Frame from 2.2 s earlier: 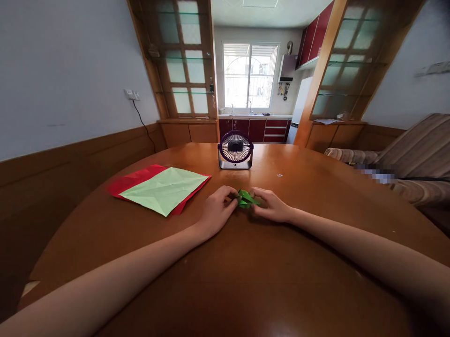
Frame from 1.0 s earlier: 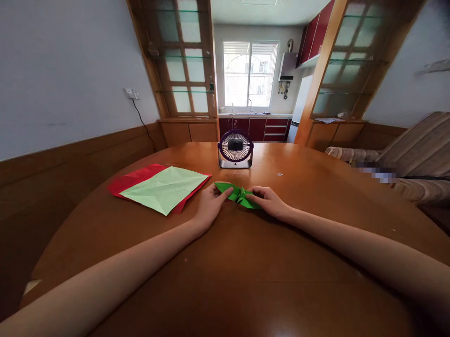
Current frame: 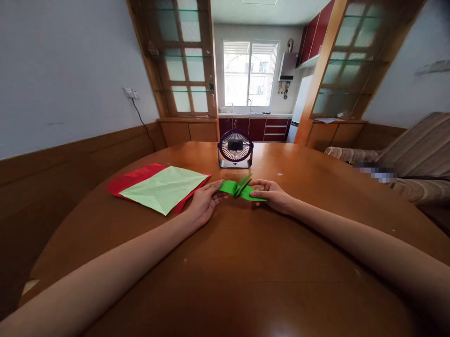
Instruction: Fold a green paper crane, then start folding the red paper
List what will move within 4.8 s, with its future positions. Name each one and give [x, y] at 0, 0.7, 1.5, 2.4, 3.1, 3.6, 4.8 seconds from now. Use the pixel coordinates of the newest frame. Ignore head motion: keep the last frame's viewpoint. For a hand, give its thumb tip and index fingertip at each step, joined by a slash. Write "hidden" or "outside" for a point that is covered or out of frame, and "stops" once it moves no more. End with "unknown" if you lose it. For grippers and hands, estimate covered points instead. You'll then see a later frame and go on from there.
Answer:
left hand: [223, 181]/[224, 183] [226, 182]/[227, 178] [234, 193]/[237, 192] [240, 195]/[241, 200] [238, 195]/[237, 198] [239, 196]/[238, 202] [243, 200]/[241, 198]
right hand: [252, 194]/[248, 186] [251, 192]/[254, 188] [247, 200]/[246, 190] [246, 196]/[244, 195] [245, 200]/[240, 199] [245, 202]/[238, 201] [247, 198]/[242, 196]

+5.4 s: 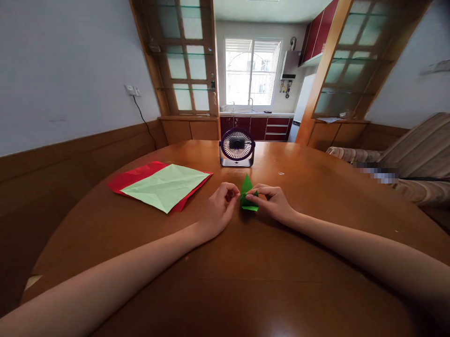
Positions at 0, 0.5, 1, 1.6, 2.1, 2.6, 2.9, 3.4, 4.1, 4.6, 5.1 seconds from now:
green paper crane: [247, 195] [247, 196] [248, 192] [245, 195] [245, 195] [245, 190] [244, 190] [244, 188] [247, 184] [255, 186] [281, 186]
left hand: [236, 196]/[237, 195] [236, 198]/[239, 197] [235, 189]/[234, 184] [248, 202]/[247, 206] [246, 200]/[242, 204] [239, 197]/[236, 200] [238, 192]/[236, 194] [234, 190]/[236, 189] [228, 184]/[229, 183] [231, 186]/[230, 185] [265, 177]/[263, 177]
right hand: [248, 198]/[245, 200] [247, 198]/[245, 200] [252, 189]/[251, 193] [260, 186]/[246, 192] [250, 192]/[248, 189] [256, 185]/[254, 186] [257, 183]/[252, 186] [258, 181]/[256, 183] [265, 182]/[267, 185] [276, 180]/[273, 181] [296, 176]/[292, 175]

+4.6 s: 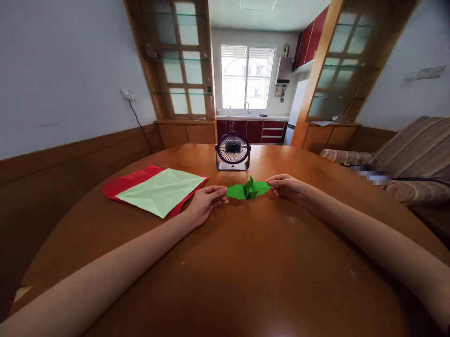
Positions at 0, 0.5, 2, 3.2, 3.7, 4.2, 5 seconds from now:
green paper crane: [250, 190] [275, 189] [293, 182] stops
light green paper sheet: [162, 191] [162, 191] [162, 191] [153, 194] hidden hidden [234, 192]
red paper sheet: [141, 182] [141, 182] [141, 182] [141, 182] hidden hidden [153, 194]
left hand: [226, 190]/[226, 189] [260, 181]/[257, 180] [254, 170]/[255, 170] [199, 194]/[194, 196] unknown
right hand: [270, 184]/[268, 184] [290, 179]/[286, 178] [310, 139]/[307, 143] [245, 206]/[239, 204] [245, 206]/[240, 208] [245, 206]/[241, 207] [249, 200]/[247, 193]

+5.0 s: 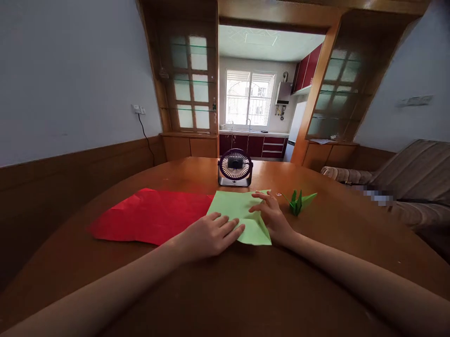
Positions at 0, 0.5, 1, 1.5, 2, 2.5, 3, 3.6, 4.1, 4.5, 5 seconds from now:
light green paper sheet: [238, 215] [235, 226] [239, 228] [238, 226] [240, 222] [245, 222] [239, 221] [240, 226] stops
left hand: [232, 232]/[243, 227] [218, 234]/[226, 234] [216, 239]/[225, 236] [217, 244]/[225, 242] [213, 234]/[229, 234] [222, 224]/[215, 236] [217, 220]/[207, 196] [239, 232]/[240, 214] [242, 233]/[236, 215] [237, 226]/[230, 211] [240, 231]/[243, 218]
right hand: [251, 221]/[250, 214] [262, 234]/[254, 233] [266, 240]/[256, 239] [267, 240]/[257, 238] [277, 251]/[259, 233] [274, 225]/[269, 230] [268, 218]/[267, 196] [251, 230]/[244, 215] [247, 232]/[245, 212] [247, 234]/[247, 212] [248, 235]/[247, 216]

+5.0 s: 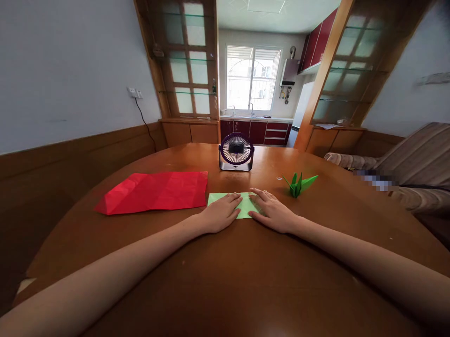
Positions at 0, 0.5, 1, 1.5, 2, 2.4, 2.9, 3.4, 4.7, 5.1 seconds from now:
left hand: [241, 210]/[243, 199] [241, 210]/[243, 199] [240, 210]/[243, 200] [240, 210]/[243, 199] [232, 205]/[230, 184] [229, 209]/[229, 188] [224, 183]/[223, 186] [250, 221]/[246, 217] [241, 233]/[239, 233] [236, 220]/[231, 227]
right hand: [249, 214]/[248, 197] [246, 209]/[246, 200] [250, 205]/[255, 199] [253, 203]/[261, 198] [254, 204]/[257, 189] [255, 203]/[255, 191] [255, 202]/[255, 185] [266, 199]/[257, 197] [272, 219]/[266, 222] [270, 213]/[271, 220]

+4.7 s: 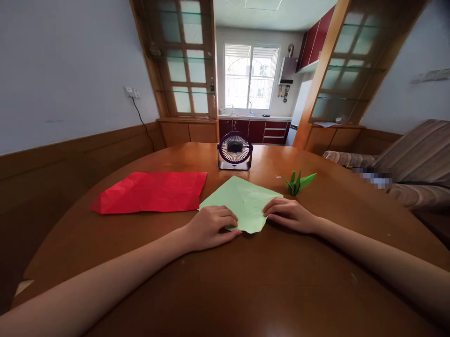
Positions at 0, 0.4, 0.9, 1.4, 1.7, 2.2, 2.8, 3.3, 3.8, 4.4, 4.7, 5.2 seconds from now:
left hand: [240, 232]/[238, 232] [235, 218]/[230, 226] [236, 217]/[228, 224] [234, 219]/[227, 218] [231, 222]/[249, 215] [235, 220]/[248, 213] [231, 223]/[246, 211] [231, 227]/[248, 212] [243, 240]/[250, 219] [244, 242]/[253, 221] [246, 245]/[253, 221] unknown
right hand: [271, 217]/[265, 221] [269, 211]/[270, 218] [256, 204]/[265, 215] [257, 209]/[264, 213] stops

